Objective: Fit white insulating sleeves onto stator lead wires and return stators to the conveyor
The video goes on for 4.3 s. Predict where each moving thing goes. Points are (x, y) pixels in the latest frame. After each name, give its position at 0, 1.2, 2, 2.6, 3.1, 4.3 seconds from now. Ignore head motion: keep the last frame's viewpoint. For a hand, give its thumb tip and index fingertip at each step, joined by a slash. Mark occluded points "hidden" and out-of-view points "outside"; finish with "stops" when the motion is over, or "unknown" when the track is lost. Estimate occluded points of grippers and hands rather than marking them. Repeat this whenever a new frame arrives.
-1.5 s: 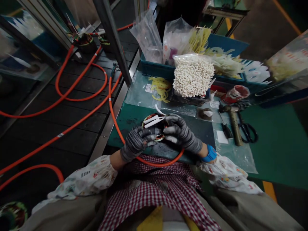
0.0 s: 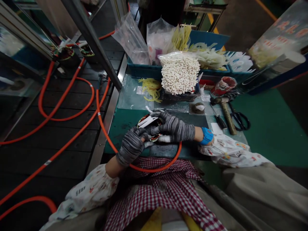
copper-wound stator with orange cable: (150, 126) (151, 127) (150, 127) (151, 127) (155, 128) (172, 128)
black-handled screwdriver: (219, 119) (219, 119) (219, 119) (221, 125) (221, 130) (189, 146)
left hand: (151, 138)/(147, 138) (150, 139)/(151, 138) (150, 137)/(150, 137) (140, 133)/(137, 127) (160, 128)/(157, 117) (183, 122)/(172, 115)
right hand: (158, 138)/(154, 134) (162, 131)/(161, 132) (157, 134)/(158, 130) (205, 115)/(203, 112) (221, 131)/(216, 122) (192, 152)/(183, 143)

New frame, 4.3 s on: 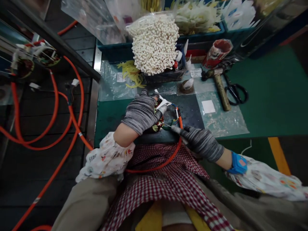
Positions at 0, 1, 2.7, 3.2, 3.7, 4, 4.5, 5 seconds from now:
copper-wound stator with orange cable: (155, 114) (150, 113) (144, 107) (145, 107) (145, 107) (145, 107) (144, 108) (145, 111)
black-handled screwdriver: (177, 130) (179, 114) (158, 114) (156, 117) (157, 118) (209, 98) (211, 101) (204, 103)
small curved green circuit board: (166, 127) (166, 127) (166, 127) (166, 127) (166, 127) (166, 127) (166, 127) (159, 126)
left hand: (166, 106)/(155, 100) (158, 104)/(158, 99) (144, 118)/(143, 112) (144, 119)/(141, 115) (142, 119)/(144, 117) (141, 121)/(142, 115) (135, 118)/(136, 111) (137, 121)/(137, 119)
right hand: (181, 136)/(172, 128) (182, 119)/(173, 115) (163, 115)/(157, 111) (159, 116)/(155, 118) (164, 117)/(157, 117) (211, 98)/(208, 95) (208, 98)/(208, 93) (157, 129)/(152, 133)

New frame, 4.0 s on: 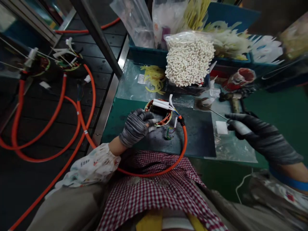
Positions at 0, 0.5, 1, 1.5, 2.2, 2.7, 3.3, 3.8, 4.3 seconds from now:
black-handled screwdriver: (229, 120) (225, 122) (221, 123) stops
small curved green circuit board: (167, 134) (167, 134) (165, 133) (194, 131) (182, 116) (173, 119) (168, 119) (170, 114) (176, 105)
thin yellow insulating strip: hidden hidden hidden hidden hidden hidden hidden (141, 79) (182, 108)
left hand: (153, 127)/(156, 121) (149, 122)/(151, 116) (150, 125)/(150, 124) (163, 131)/(167, 117) (176, 131)/(177, 127) (171, 121)/(171, 114) (146, 93)/(147, 85) (139, 85)/(142, 84) (167, 109)/(174, 109)
right hand: (231, 121)/(226, 117) (223, 118)/(223, 113) (169, 139)/(163, 142) (194, 147)/(193, 142) (189, 115)/(187, 113) (171, 125)/(173, 118) (162, 127)/(163, 121) (169, 117)/(170, 114) (181, 107)/(177, 108)

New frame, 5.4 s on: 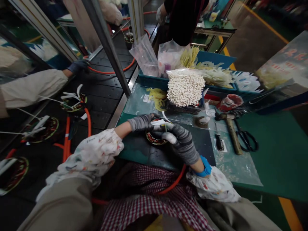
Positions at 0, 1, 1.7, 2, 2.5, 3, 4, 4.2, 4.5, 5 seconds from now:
copper-wound stator with orange cable: (157, 132) (152, 139) (152, 140) (152, 140) (151, 140) (151, 140) (159, 142) stops
small curved green circuit board: (167, 127) hidden hidden hidden hidden hidden (160, 156) (161, 157) (160, 156) hidden
left hand: (158, 127)/(160, 119) (152, 143)/(150, 128) (152, 157)/(152, 129) (150, 155)/(148, 128) (151, 152)/(148, 127) (153, 154)/(148, 127) (158, 154)/(156, 130) (160, 157)/(158, 132) (159, 156)/(158, 131) (164, 156)/(150, 133)
right hand: (163, 133)/(159, 126) (149, 150)/(144, 143) (149, 153)/(144, 146) (151, 153)/(144, 148) (149, 153)/(144, 148) (149, 152)/(143, 146) (161, 145)/(161, 130) (162, 146)/(163, 128) (162, 155)/(160, 138) (161, 151)/(164, 134)

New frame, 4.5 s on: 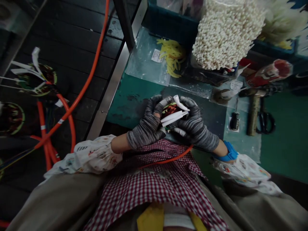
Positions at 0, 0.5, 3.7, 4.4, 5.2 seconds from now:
copper-wound stator with orange cable: (172, 116) (170, 115) (170, 101) stops
small curved green circuit board: (168, 128) hidden (171, 111) (174, 111) (175, 111)
left hand: (167, 129)/(173, 100) (173, 129)/(160, 101) (167, 112)/(172, 84) (173, 114)/(170, 112) (171, 112)/(170, 112)
right hand: (171, 127)/(171, 110) (169, 123)/(176, 105) unknown

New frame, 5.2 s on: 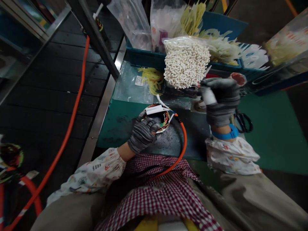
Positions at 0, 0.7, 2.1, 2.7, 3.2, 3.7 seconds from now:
white insulating sleeve: (198, 87) (167, 138) (162, 127) hidden hidden hidden
left hand: (159, 128)/(158, 128) (162, 132)/(158, 127) (162, 131)/(161, 127) (162, 132)/(163, 127) (147, 131)/(151, 125) (154, 131)/(153, 129)
right hand: (205, 87)/(209, 88) (177, 147)/(169, 147) (163, 135)/(161, 132) (155, 112)/(153, 114) (154, 113)/(151, 109) (170, 84)/(171, 81)

